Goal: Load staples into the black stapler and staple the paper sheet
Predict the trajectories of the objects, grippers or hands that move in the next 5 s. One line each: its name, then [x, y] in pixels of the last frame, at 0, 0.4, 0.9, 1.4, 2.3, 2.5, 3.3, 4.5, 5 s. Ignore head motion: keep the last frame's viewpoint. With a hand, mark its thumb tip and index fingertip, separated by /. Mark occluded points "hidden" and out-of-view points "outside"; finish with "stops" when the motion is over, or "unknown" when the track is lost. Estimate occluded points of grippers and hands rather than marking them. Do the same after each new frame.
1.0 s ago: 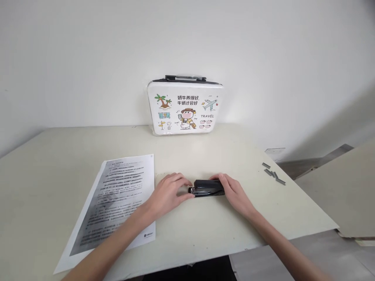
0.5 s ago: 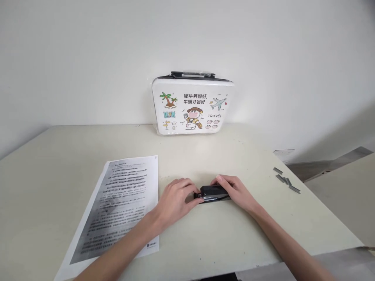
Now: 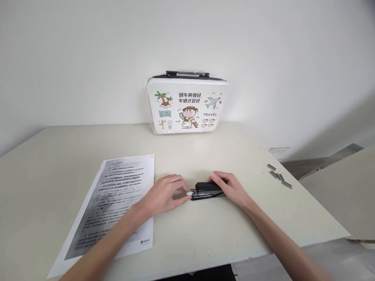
printed paper sheet: [114, 206] [114, 206] [114, 206] [114, 206] [117, 210] [116, 212] [132, 229] [146, 236] [145, 240]
left hand: [190, 196]/[186, 194] [183, 199]/[179, 195] [205, 197]/[193, 194] [180, 186]/[177, 180] [141, 182]/[140, 169] [136, 176]/[135, 164] [158, 168]/[153, 169] [170, 178]/[166, 179] [153, 201]/[157, 182]
right hand: [211, 173]/[212, 188] [213, 173]/[214, 187] [213, 173]/[213, 185] [213, 174]/[214, 186] [213, 175]/[214, 188] [212, 176]/[214, 188] [212, 176]/[214, 188] [211, 175]/[213, 189] [233, 186]/[227, 182]

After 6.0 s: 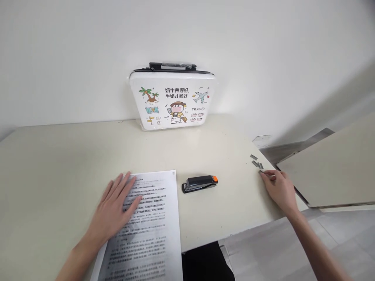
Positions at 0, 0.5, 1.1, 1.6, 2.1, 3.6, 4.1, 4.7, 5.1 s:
black stapler: [200, 183] [200, 183] [201, 185] [201, 186] [207, 197] stops
printed paper sheet: [144, 226] [129, 227] [116, 226] stops
strip of staples: [264, 173] [241, 179] [248, 178] [254, 177] [254, 177] [188, 215] [179, 199] stops
left hand: [139, 198]/[136, 176] [131, 200]/[133, 184] [189, 190]/[188, 188] [176, 196]/[175, 192] [172, 208]/[172, 197] [186, 219]/[191, 215] [179, 200]/[179, 196] [181, 197]/[178, 196] [178, 200]/[176, 196]
right hand: [263, 174]/[264, 175] [244, 184]/[243, 181] [237, 184]/[237, 174] [211, 189]/[209, 181] [218, 201]/[216, 193] [194, 212]/[191, 213] [234, 200]/[231, 193] [231, 202]/[226, 198] [230, 196]/[225, 192]

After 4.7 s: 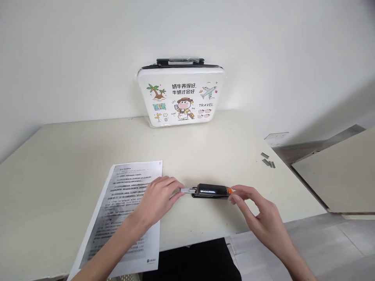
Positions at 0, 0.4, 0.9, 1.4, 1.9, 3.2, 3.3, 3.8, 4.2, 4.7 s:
black stapler: [212, 190] [212, 191] [207, 194] [207, 195] [206, 197] [197, 188] [193, 185] [195, 186] [199, 187] [203, 189]
printed paper sheet: [125, 214] [125, 214] [125, 214] [125, 214] [128, 216] [135, 222] [140, 224] [133, 217] [127, 219] [127, 219]
left hand: [185, 191]/[183, 190] [183, 194]/[181, 190] [197, 209]/[196, 197] [199, 204]/[197, 193] [144, 165]/[142, 161] [154, 169]/[149, 170] [157, 171]/[153, 172] [150, 169]/[147, 166] [180, 195]/[180, 188] [175, 185]/[173, 175]
right hand: [236, 199]/[231, 194] [235, 192]/[230, 189] [219, 179]/[211, 179] [218, 182]/[210, 183] [219, 184]/[212, 189] [196, 191]/[197, 186] [193, 189]/[194, 183] [195, 190]/[196, 184] [214, 178]/[207, 173] [208, 194]/[206, 187]

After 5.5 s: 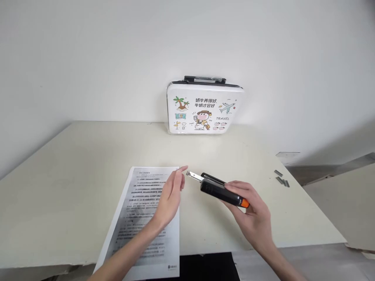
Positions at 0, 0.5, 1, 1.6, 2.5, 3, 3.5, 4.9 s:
black stapler: [223, 191] [192, 166] [167, 148] stops
printed paper sheet: [146, 219] [146, 219] [146, 219] [146, 219] [128, 232] [140, 225] [154, 204] [150, 203]
strip of staples: [186, 173] hidden hidden [146, 150] stops
bunch of staple strips: [281, 179] [281, 179] [281, 179] [281, 175] [186, 161] [140, 154] stops
left hand: [179, 171]/[189, 168] [163, 162]/[164, 154] [149, 153]/[151, 147] [132, 186]/[129, 169] [107, 218]/[112, 195] [123, 203]/[124, 185] [137, 184]/[136, 174] [134, 180]/[135, 172]
right hand: [226, 199]/[225, 190] [191, 171]/[194, 164] [170, 154]/[173, 145] [273, 178]/[286, 171] [152, 168]/[139, 169] [167, 169]/[158, 169] [221, 217]/[212, 212] [175, 154]/[175, 147]

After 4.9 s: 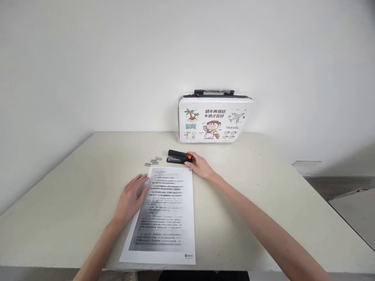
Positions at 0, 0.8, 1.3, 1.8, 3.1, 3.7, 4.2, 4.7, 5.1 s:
black stapler: [180, 158] [180, 157] [180, 157] [181, 158] [240, 199] stops
strip of staples: [148, 165] [148, 162] [147, 167] hidden hidden hidden [198, 190] hidden hidden
left hand: [149, 187]/[150, 179] [148, 164]/[147, 161] [146, 167]/[147, 166] unknown
right hand: [187, 162]/[186, 155] [230, 180]/[225, 177] [212, 172]/[209, 170] [186, 159]/[185, 155] [256, 193]/[246, 190] stops

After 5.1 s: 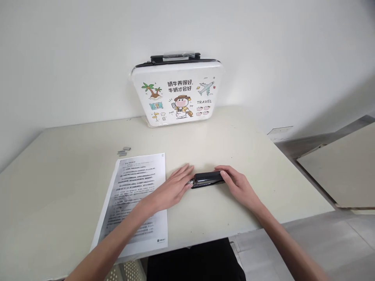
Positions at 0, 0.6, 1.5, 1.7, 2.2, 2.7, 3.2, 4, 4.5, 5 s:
black stapler: [208, 179] [209, 179] [210, 178] [210, 179] [209, 178] [209, 179] [207, 184] [200, 189] [201, 185] [194, 187]
printed paper sheet: [135, 201] [135, 201] [135, 201] [135, 201] [135, 201] [135, 201] [135, 201] [148, 221] [160, 236] [162, 236]
left hand: [192, 186]/[200, 174] [187, 184]/[188, 182] [183, 181]/[188, 179] [185, 183]/[187, 182] [185, 183]/[186, 182] [188, 185]/[187, 184] [194, 193]/[193, 188] [164, 171]/[162, 166] [173, 184]/[172, 174] [184, 213]/[192, 196]
right hand: [222, 172]/[215, 171] [223, 172]/[215, 171] [223, 172]/[215, 171] [223, 172]/[216, 171] [223, 172]/[216, 171] [223, 172]/[216, 171] [219, 177]/[211, 172] [206, 191]/[208, 185] [204, 188]/[207, 182] [187, 166]/[188, 168]

